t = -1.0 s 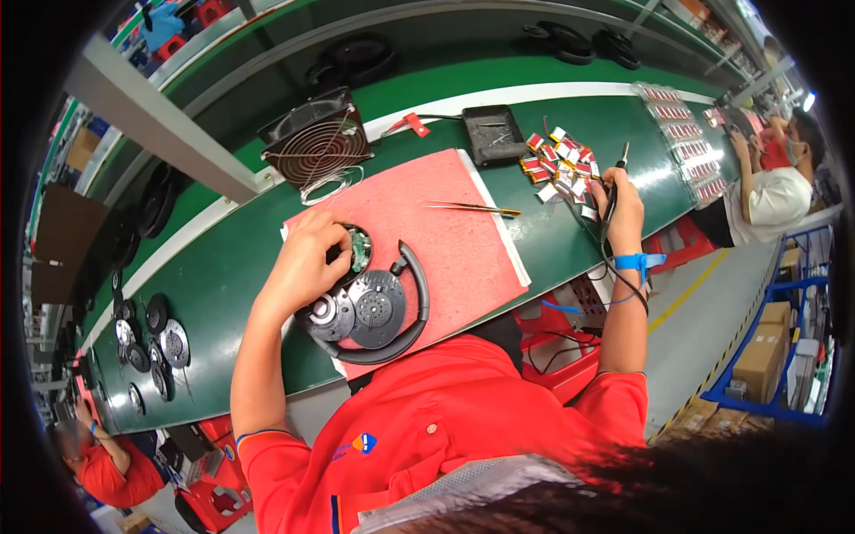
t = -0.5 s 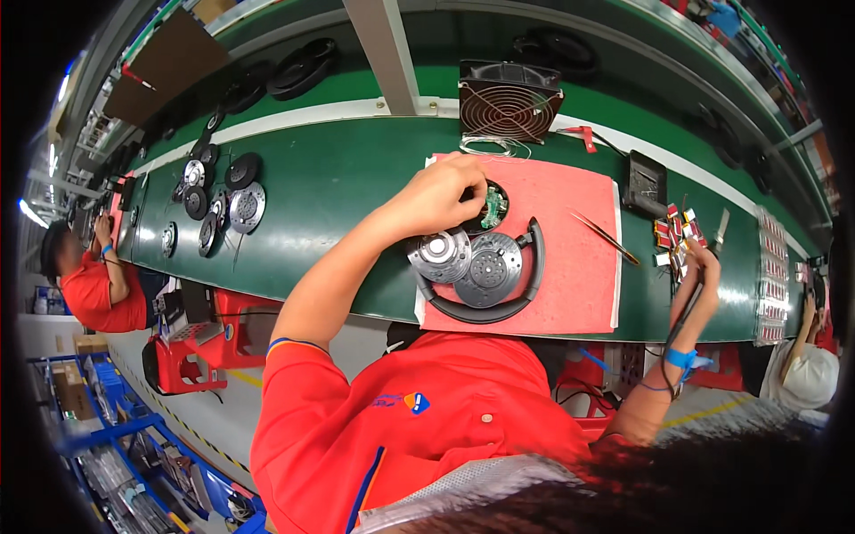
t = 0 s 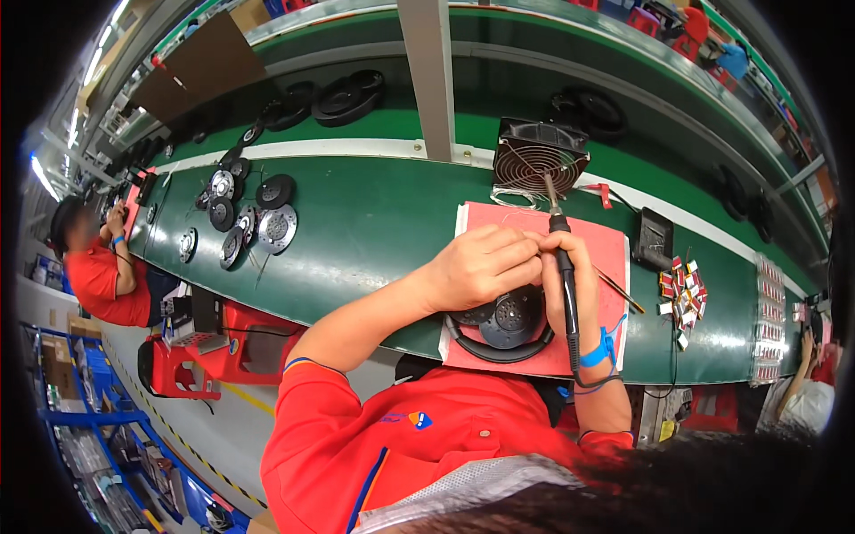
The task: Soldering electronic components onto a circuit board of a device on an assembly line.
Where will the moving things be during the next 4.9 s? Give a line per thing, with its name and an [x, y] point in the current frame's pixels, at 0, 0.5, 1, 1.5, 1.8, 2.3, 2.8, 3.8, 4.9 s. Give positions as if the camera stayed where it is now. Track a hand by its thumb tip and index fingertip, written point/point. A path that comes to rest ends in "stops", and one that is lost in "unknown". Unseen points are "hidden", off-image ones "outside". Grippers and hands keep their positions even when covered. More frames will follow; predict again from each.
black-handled soldering iron: [562, 247] [577, 247] [585, 239] [573, 246] [588, 243] [574, 293] [564, 295] stops
small battery with yellow tape and wires: [623, 276] [524, 254] [511, 251] [495, 251] [477, 244] [481, 251] [485, 254] hidden hidden
left hand: [523, 273]/[537, 262] [523, 266]/[533, 250] [530, 261]/[534, 256] [521, 249]/[523, 254] [499, 247]/[495, 248] [495, 257]/[492, 256] stops
right hand: [544, 256]/[543, 245] [543, 260]/[556, 249] [544, 258]/[565, 244] [533, 260]/[553, 244] [560, 248]/[566, 240] [583, 290]/[564, 289] [556, 275]/[546, 284] stops

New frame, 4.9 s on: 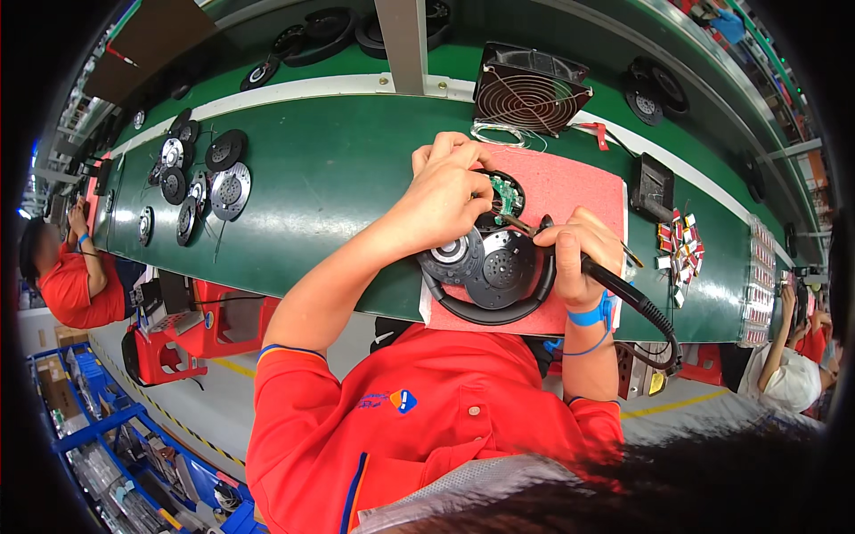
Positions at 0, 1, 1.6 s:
black-handled soldering iron: [566, 254] [583, 245] [576, 294]
right hand: [559, 228]/[546, 239] [581, 232]/[563, 222] [535, 310]/[558, 306]

